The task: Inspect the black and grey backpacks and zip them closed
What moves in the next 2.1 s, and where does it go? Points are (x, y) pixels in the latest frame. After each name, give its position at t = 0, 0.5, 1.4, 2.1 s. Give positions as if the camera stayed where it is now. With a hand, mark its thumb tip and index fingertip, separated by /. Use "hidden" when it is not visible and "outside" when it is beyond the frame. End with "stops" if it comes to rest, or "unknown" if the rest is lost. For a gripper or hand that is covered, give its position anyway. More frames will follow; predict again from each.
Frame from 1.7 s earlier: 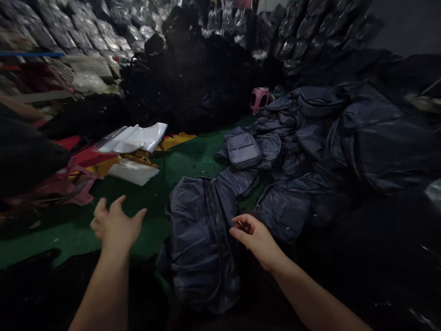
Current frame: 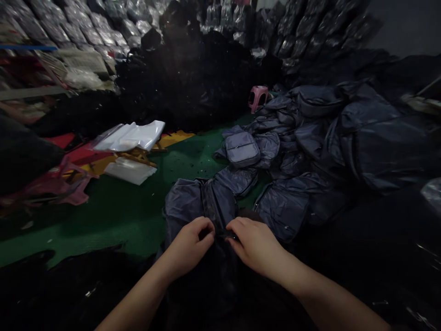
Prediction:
grey backpack: (203, 237) (199, 242) (213, 236) (217, 243)
small thread snips: (229, 235) (240, 222) (255, 216) (258, 222)
left hand: (212, 233)/(215, 236) (153, 189)/(126, 178) (226, 179)/(228, 177) (239, 199)/(238, 198)
right hand: (232, 239)/(229, 233) (233, 225)/(236, 219) (245, 218)/(250, 226) (250, 225)/(251, 232)

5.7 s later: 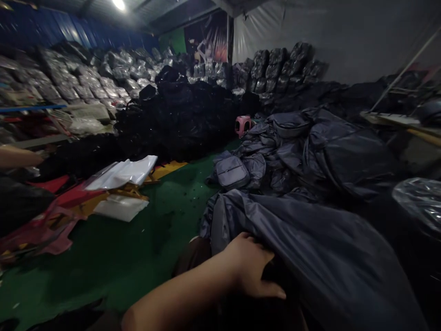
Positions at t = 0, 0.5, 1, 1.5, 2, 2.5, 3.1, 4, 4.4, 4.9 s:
grey backpack: hidden (294, 242) (272, 241) (257, 248) (245, 238) (240, 241) (238, 234) (237, 240) stops
small thread snips: hidden hidden hidden (239, 241) (245, 244) (237, 254) (236, 258) (234, 264) (227, 275) (237, 255)

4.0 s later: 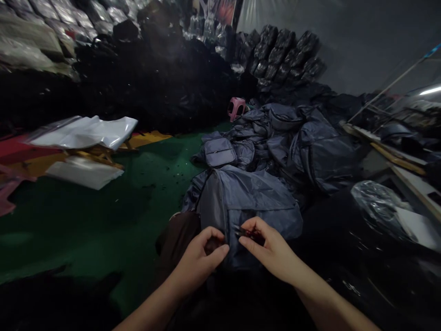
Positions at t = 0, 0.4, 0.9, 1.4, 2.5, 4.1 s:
grey backpack: (249, 211) (251, 211) (248, 211) (242, 215) (249, 223) (252, 226)
small thread snips: (247, 232) (239, 241) (251, 224) (261, 233) (291, 248) (277, 253)
left hand: (230, 246)/(225, 244) (229, 244)/(223, 244) (228, 247)/(223, 248) (241, 271)/(245, 266) (270, 266)/(268, 271) (249, 223)/(245, 219)
right hand: (243, 240)/(243, 233) (239, 247)/(237, 239) (248, 228)/(248, 224) (249, 233)/(260, 240) (281, 247)/(284, 253) (265, 250)/(277, 257)

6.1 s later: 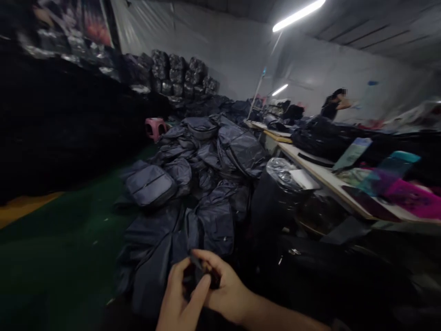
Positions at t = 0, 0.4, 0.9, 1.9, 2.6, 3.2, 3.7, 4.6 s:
grey backpack: (169, 271) (175, 277) (165, 284) (152, 288) (148, 300) (148, 303) (147, 303) (145, 291)
small thread snips: (210, 274) (217, 266) (194, 310) (173, 298) (170, 314) (182, 308) (193, 285) (167, 302)
left hand: (200, 276)/(192, 261) (195, 286)/(199, 267) (167, 301)/(168, 294) (152, 315)/(159, 306) (161, 329)/(165, 317) outside/(168, 318) outside (150, 321)/(152, 317)
right hand: (192, 304)/(195, 255) (202, 274)/(204, 269) (176, 316)/(186, 324) (170, 309)/(171, 307) (170, 322)/(171, 318) (173, 316)/(175, 316) (178, 302)/(172, 273) (159, 314)/(154, 303)

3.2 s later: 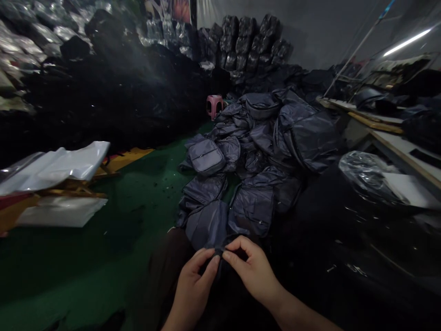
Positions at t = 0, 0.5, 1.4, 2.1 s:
small thread snips: (233, 251) (243, 240) (220, 242) (226, 238)
left hand: (218, 258)/(220, 252) (214, 258)/(216, 259) (208, 247)/(208, 245) (210, 249)/(211, 249)
right hand: (226, 252)/(226, 253) (230, 245)/(228, 223) (214, 246)/(211, 237) (217, 240)/(218, 240)

